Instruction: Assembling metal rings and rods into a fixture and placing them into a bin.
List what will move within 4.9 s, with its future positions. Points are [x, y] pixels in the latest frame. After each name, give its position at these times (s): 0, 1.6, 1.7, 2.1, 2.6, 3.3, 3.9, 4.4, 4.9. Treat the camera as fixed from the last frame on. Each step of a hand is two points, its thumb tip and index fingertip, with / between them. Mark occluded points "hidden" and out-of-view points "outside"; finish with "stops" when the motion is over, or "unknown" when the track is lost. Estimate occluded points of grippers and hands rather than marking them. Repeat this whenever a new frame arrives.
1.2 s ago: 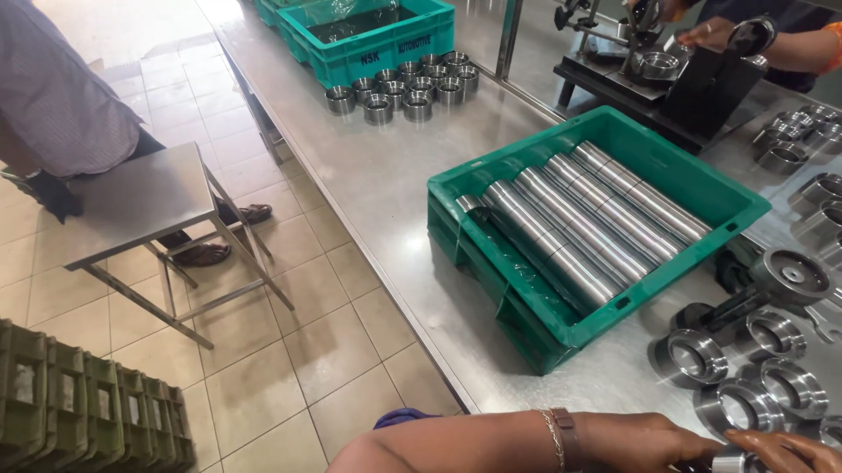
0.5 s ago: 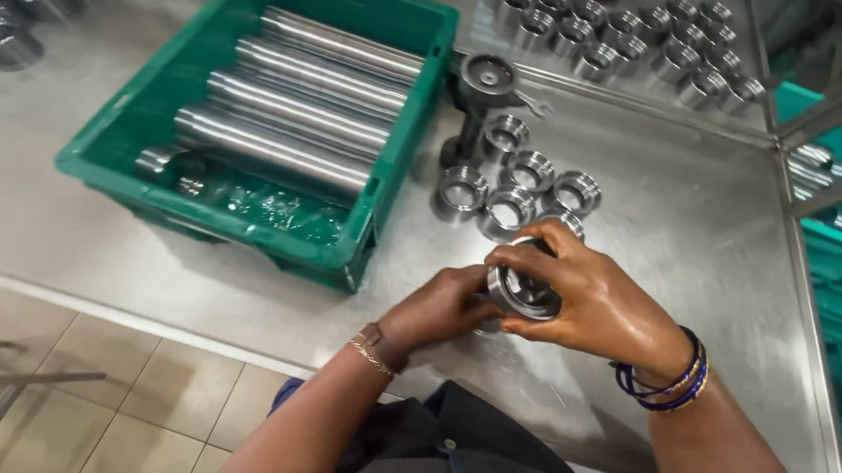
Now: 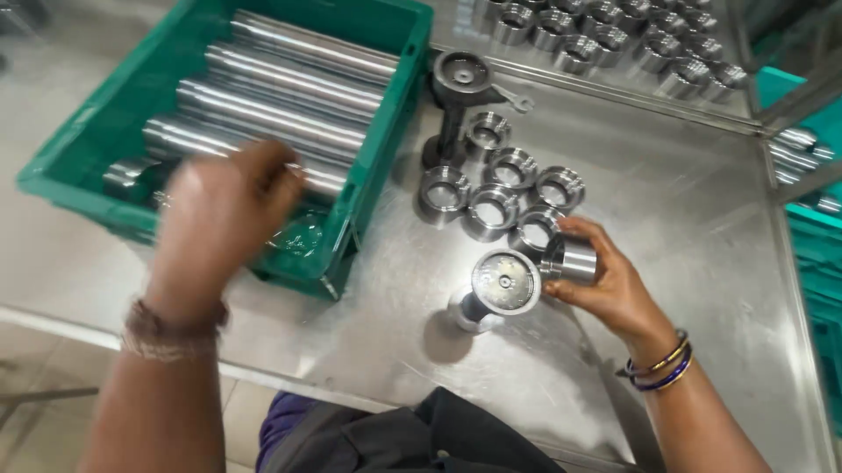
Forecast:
steel gauge post with round head: [501, 286] [501, 286] [502, 285] [506, 281] [490, 287] [496, 298] [497, 304] [496, 299] [491, 284]
shiny steel ring: [570, 259] hidden hidden hidden [458, 241] stops
shiny steel ring: [133, 180] [463, 298] [503, 268] [495, 307] [506, 279] [490, 287] [495, 292] [493, 290] [586, 231]
left hand: [308, 180]/[293, 163] [467, 311]/[486, 267] [459, 327]/[459, 257] [482, 333]/[491, 292] [484, 320]/[487, 281] [480, 320]/[486, 283] [489, 324]/[491, 283] [486, 321]/[488, 289] [482, 322]/[482, 284]

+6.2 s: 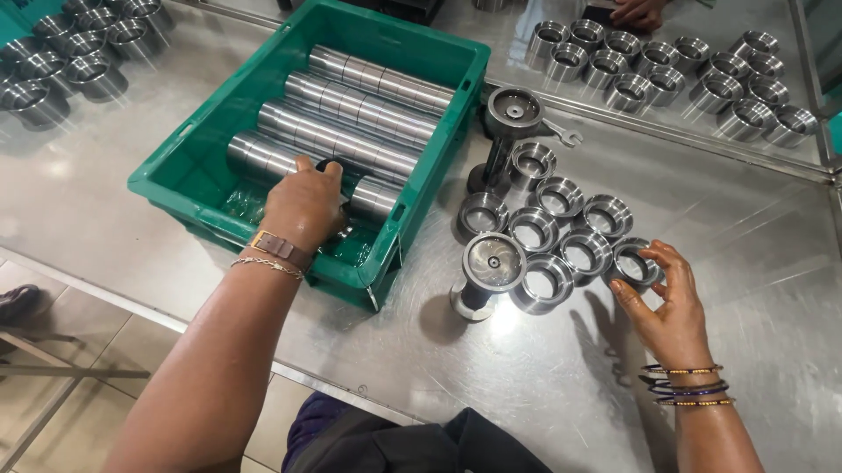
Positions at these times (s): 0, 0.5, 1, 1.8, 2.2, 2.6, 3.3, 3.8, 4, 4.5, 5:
shiny steel ring: [635, 264] hidden hidden [663, 232] stops
shiny steel ring: [329, 184] [378, 171] [640, 226] [499, 249] [506, 251] [565, 226] [617, 298] [635, 253] stops
shiny steel ring: hidden hidden [325, 202] [325, 202] [325, 202] [325, 202] [318, 198] [422, 166] [571, 251] [503, 266] [495, 266]
left hand: [340, 222]/[326, 177] [350, 171]/[334, 141] [508, 271]/[541, 244] [481, 303]/[484, 276] [482, 303]/[486, 278] [493, 311]/[492, 277] [317, 195]/[311, 173] [396, 198]/[394, 157] [519, 265]/[549, 251] [484, 307]/[479, 251] [484, 301]/[489, 265]
right hand: [617, 285]/[645, 252] [610, 261]/[617, 230] [544, 306]/[528, 178] [480, 316]/[463, 227] [485, 312]/[473, 226] [507, 300]/[515, 204] [579, 328]/[624, 301] [582, 284]/[612, 219] [541, 320]/[531, 195] [488, 320]/[472, 227] [478, 316]/[467, 226]

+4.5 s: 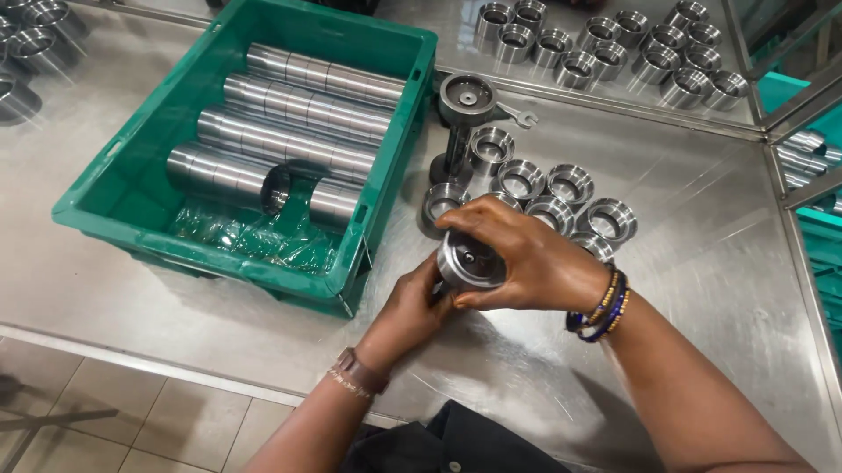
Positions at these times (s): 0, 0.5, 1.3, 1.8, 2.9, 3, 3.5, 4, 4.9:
shiny steel ring: [472, 258] [463, 257] [626, 267] [570, 290] hidden hidden [590, 258] stops
shiny steel ring: hidden hidden [330, 181] [321, 189] [499, 259] [492, 256] [474, 264] [480, 266] [621, 259]
left hand: [460, 297]/[450, 241] [459, 291]/[460, 254] [351, 181]/[330, 163] [334, 181]/[307, 141] [470, 296]/[514, 261] [458, 292]/[479, 241] [459, 299]/[460, 253] [464, 301]/[468, 261] [333, 185]/[328, 149]
right hand: [464, 312]/[438, 219] [453, 309]/[434, 218] [592, 294]/[615, 231] [542, 324]/[585, 272] [484, 314]/[463, 202] [479, 311]/[465, 208] [459, 312]/[448, 221] [464, 321]/[456, 228] [601, 275]/[640, 256]

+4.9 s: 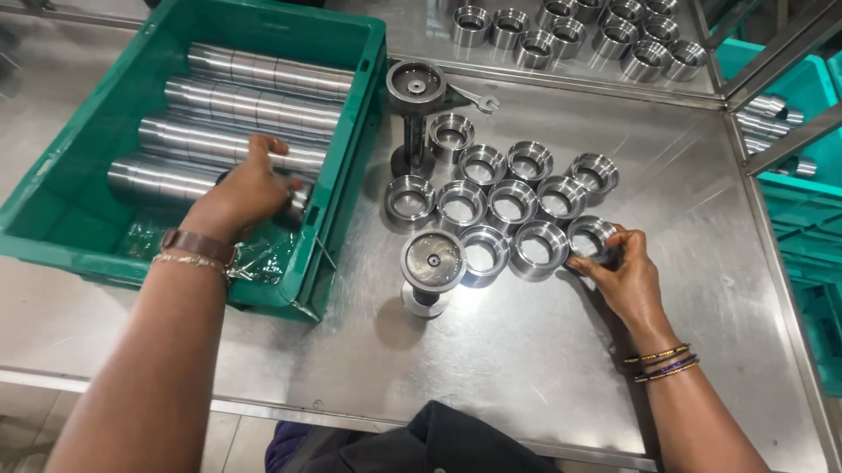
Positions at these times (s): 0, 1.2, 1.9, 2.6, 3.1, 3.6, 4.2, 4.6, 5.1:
steel gauge post with round head: [432, 264] [438, 275] [438, 279] [440, 272] stops
shiny steel ring: [592, 240] [599, 252] [599, 252] [599, 252] [599, 252] [613, 188] [598, 184] stops
shiny steel ring: [295, 201] [442, 274] [437, 274] [558, 311] [573, 282] [574, 216] stops
shiny steel ring: hidden hidden hidden hidden [208, 194] [237, 171] [461, 257] [449, 294] [435, 289]
left hand: [289, 190]/[281, 153] [437, 304]/[422, 244] [433, 301]/[436, 262] [272, 171]/[256, 167] [215, 179]/[203, 156] [220, 169]/[196, 144] [428, 253]/[438, 206] [426, 303]/[420, 238] [439, 297]/[443, 262]
right hand: [573, 258]/[611, 235] [435, 325]/[418, 229] [427, 329]/[411, 236] [528, 331]/[555, 278] [547, 303]/[582, 257] [536, 248]/[554, 195] [459, 276]/[434, 149] [446, 318]/[422, 229] [435, 323]/[410, 230]

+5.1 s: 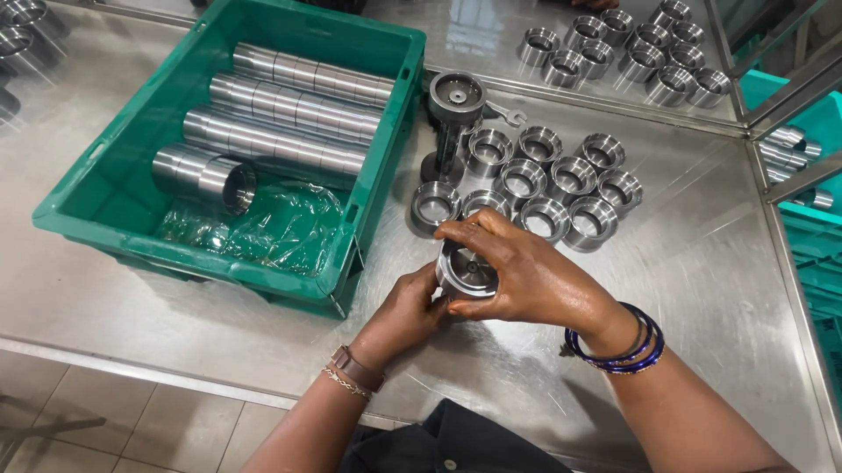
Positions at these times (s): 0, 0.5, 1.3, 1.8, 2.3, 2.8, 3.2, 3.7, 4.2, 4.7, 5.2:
shiny steel ring: [470, 267] [546, 219] [554, 271] [538, 249] stops
shiny steel ring: [229, 185] [229, 185] [221, 194] [290, 150] [492, 257] [465, 275] [460, 271] [504, 246] [595, 291] [581, 275] [589, 264]
shiny steel ring: [197, 176] [197, 176] [197, 176] [197, 176] [197, 176] [197, 176] [197, 176] [197, 176] [192, 198] [217, 212] [423, 239]
left hand: [455, 300]/[461, 266] [467, 307]/[468, 270] [215, 175]/[204, 152] [269, 151]/[251, 128] [467, 272]/[475, 217] [446, 309]/[448, 254] [455, 303]/[456, 257] [458, 316]/[459, 280] [194, 176]/[173, 153] [224, 197]/[189, 172] [414, 223]/[390, 179]
right hand: [453, 318]/[436, 229] [492, 279]/[497, 193] [536, 297]/[574, 267] [538, 256]/[576, 217] [512, 271]/[474, 173] [448, 324]/[434, 236] [441, 322]/[430, 236] [485, 296]/[489, 209] [560, 299]/[595, 264] [561, 289]/[601, 257] [428, 314]/[435, 177]

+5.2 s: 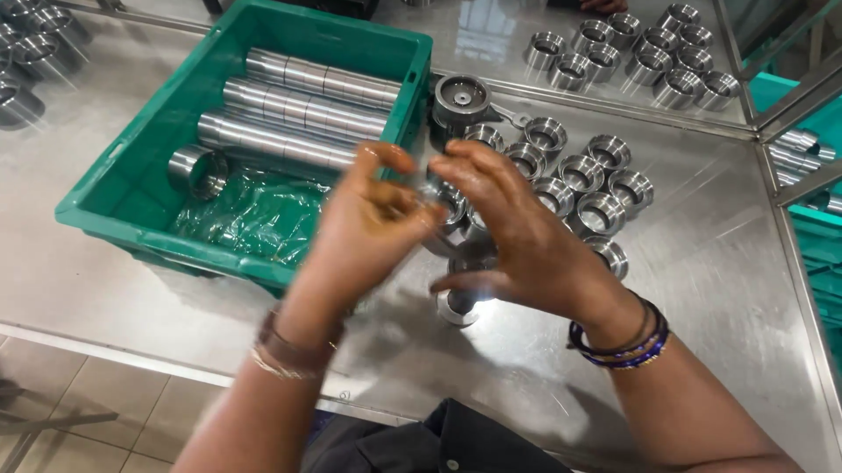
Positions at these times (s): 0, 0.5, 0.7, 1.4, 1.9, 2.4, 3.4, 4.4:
steel gauge post with round head: [466, 282] [474, 277] [477, 278] [482, 265] [474, 277] [474, 277] [474, 277] [477, 284]
shiny steel ring: [441, 217] [480, 260] [480, 259] [515, 216] [561, 298] [554, 278] hidden hidden
shiny steel ring: [197, 172] [197, 172] [197, 172] [197, 172] [218, 172] [238, 167] [499, 253] [485, 265]
left hand: [429, 210]/[406, 167] [470, 303]/[470, 251] [469, 300]/[471, 252] [468, 299]/[461, 267] [245, 170]/[212, 140] [226, 161]/[207, 158] [449, 293]/[449, 225] [478, 312]/[473, 272]
right hand: [444, 298]/[451, 163] [470, 315]/[447, 225] [467, 314]/[441, 227] [497, 289]/[493, 190] [533, 326]/[561, 277] [527, 308]/[551, 254] [483, 309]/[474, 217] [466, 318]/[468, 231]

